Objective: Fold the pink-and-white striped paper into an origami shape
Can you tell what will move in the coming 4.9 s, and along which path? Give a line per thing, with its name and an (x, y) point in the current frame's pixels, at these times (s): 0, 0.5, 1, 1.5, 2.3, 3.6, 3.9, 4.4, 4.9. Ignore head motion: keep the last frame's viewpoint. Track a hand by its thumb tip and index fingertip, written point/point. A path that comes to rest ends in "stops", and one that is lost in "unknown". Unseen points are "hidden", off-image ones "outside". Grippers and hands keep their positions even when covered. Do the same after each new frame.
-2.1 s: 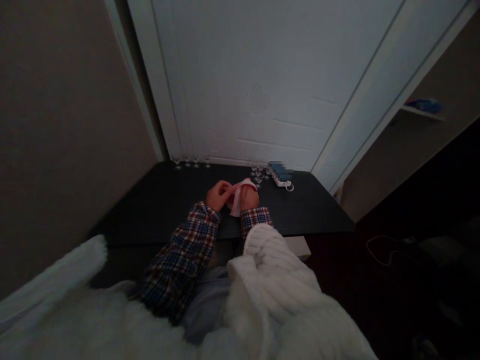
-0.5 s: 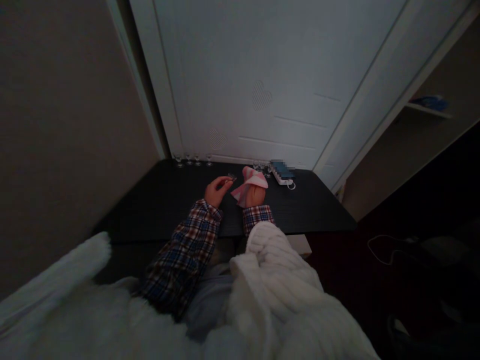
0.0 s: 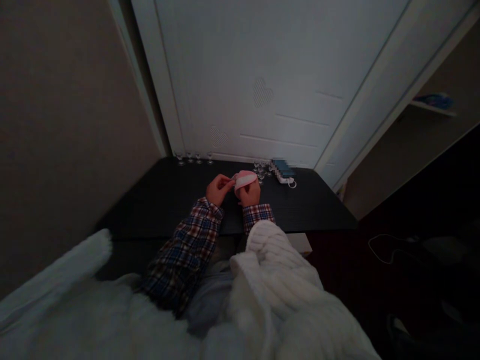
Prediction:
left hand: (235, 182)/(230, 183) (235, 184)/(232, 182) (235, 185)/(232, 186) (237, 186)/(234, 184) (236, 184)/(230, 186) (235, 184)/(233, 185) (233, 183)/(232, 185) (228, 180)/(228, 180) (221, 175)/(223, 181)
right hand: (241, 185)/(241, 176) (246, 182)/(246, 175) (245, 182)/(244, 175) (248, 181)/(249, 176) (248, 181)/(248, 176) (252, 180)/(250, 176) (249, 180)/(249, 176) (243, 183)/(245, 176) (239, 184)/(238, 179)

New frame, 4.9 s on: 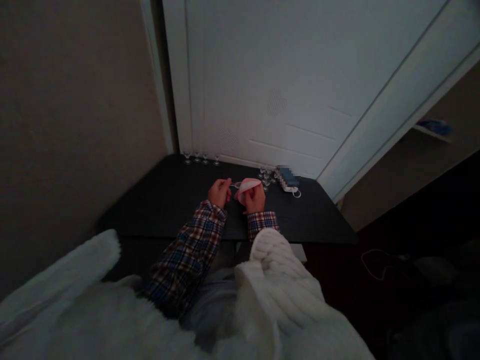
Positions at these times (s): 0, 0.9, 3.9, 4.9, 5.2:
pink-and-white striped cloth: (247, 187) (251, 188) hidden (227, 197) (226, 197)
small clear stemmed glass: (236, 186) (244, 188) (218, 195) stops
left hand: (231, 179)/(231, 185) (236, 187)/(235, 193) (210, 193)/(216, 200) (210, 192)/(213, 204) (210, 192)/(213, 206)

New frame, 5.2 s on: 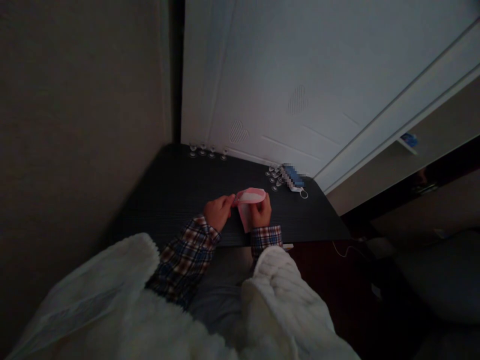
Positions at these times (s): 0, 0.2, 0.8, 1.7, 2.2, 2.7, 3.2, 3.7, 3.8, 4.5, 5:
left hand: (234, 195)/(233, 209) (237, 198)/(236, 204) (235, 197)/(235, 200) (240, 200)/(239, 210) (239, 201)/(238, 197) (241, 204)/(243, 196) (246, 205)/(246, 200) (244, 201)/(244, 205) (241, 199)/(243, 206) (247, 206)/(245, 204) (245, 203)/(238, 199)

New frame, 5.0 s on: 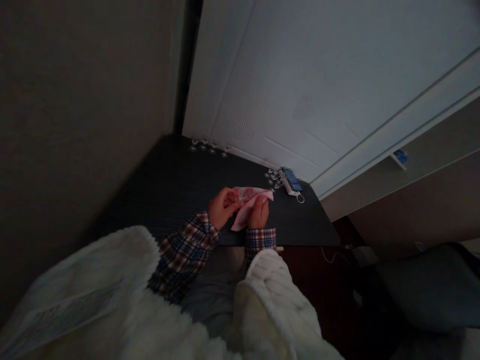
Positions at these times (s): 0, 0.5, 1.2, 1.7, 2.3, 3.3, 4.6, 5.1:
left hand: (244, 203)/(237, 198) (243, 200)/(239, 200) (242, 202)/(238, 200) (237, 199)/(232, 197) stops
right hand: (262, 198)/(258, 192) (255, 198)/(257, 195) (254, 196)/(253, 197) (253, 197)/(253, 196) (249, 197)/(250, 193) (250, 196)/(252, 195) (254, 196)/(254, 195) (254, 196)/(253, 194)

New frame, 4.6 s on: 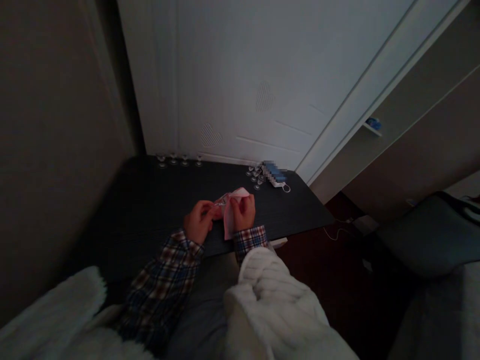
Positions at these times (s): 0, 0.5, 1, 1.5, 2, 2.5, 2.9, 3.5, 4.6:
pink-and-white striped cloth: (229, 206) (230, 206) (232, 206) (230, 207) (233, 193) (228, 179) (224, 178) (227, 176) (231, 173)
small clear stemmed glass: (220, 204) (220, 202) (221, 205) (218, 205) (224, 188) (219, 179) (215, 176) (217, 173) (219, 175)
left hand: (216, 207)/(213, 206) (216, 205)/(215, 205) (223, 210)/(218, 204) (221, 210)/(217, 206) (219, 184)/(220, 189) (214, 175)/(216, 184) (210, 173)/(211, 179) (213, 175)/(212, 175) (218, 176)/(216, 176)
right hand: (233, 199)/(234, 197) (233, 199)/(232, 196) (235, 199)/(235, 197) (233, 199)/(233, 200) (235, 185)/(234, 186) (227, 173)/(227, 176) (224, 169)/(224, 174) (227, 168)/(227, 169) (232, 166)/(231, 167)

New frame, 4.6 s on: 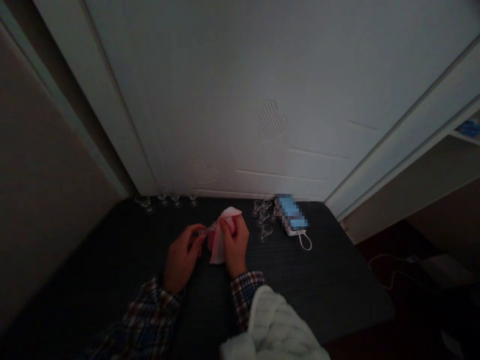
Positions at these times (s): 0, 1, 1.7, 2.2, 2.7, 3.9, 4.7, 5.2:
pink-and-white striped cloth: (222, 231) (219, 230) (221, 242) (219, 242) (224, 242) (221, 244) stops
small clear stemmed glass: (209, 230) (208, 233) (212, 235) (211, 237) stops
left hand: (205, 234)/(206, 228) (208, 240)/(208, 233) (207, 242)/(211, 231) (207, 240)/(209, 234) (214, 244)/(213, 236) (215, 245)/(215, 251) (210, 242)/(215, 233) (213, 244)/(213, 248)
right hand: (223, 221)/(223, 220) (220, 229)/(221, 220) (233, 226)/(226, 233) (230, 227)/(224, 234) (236, 225)/(229, 231) (232, 228)/(227, 234) stops

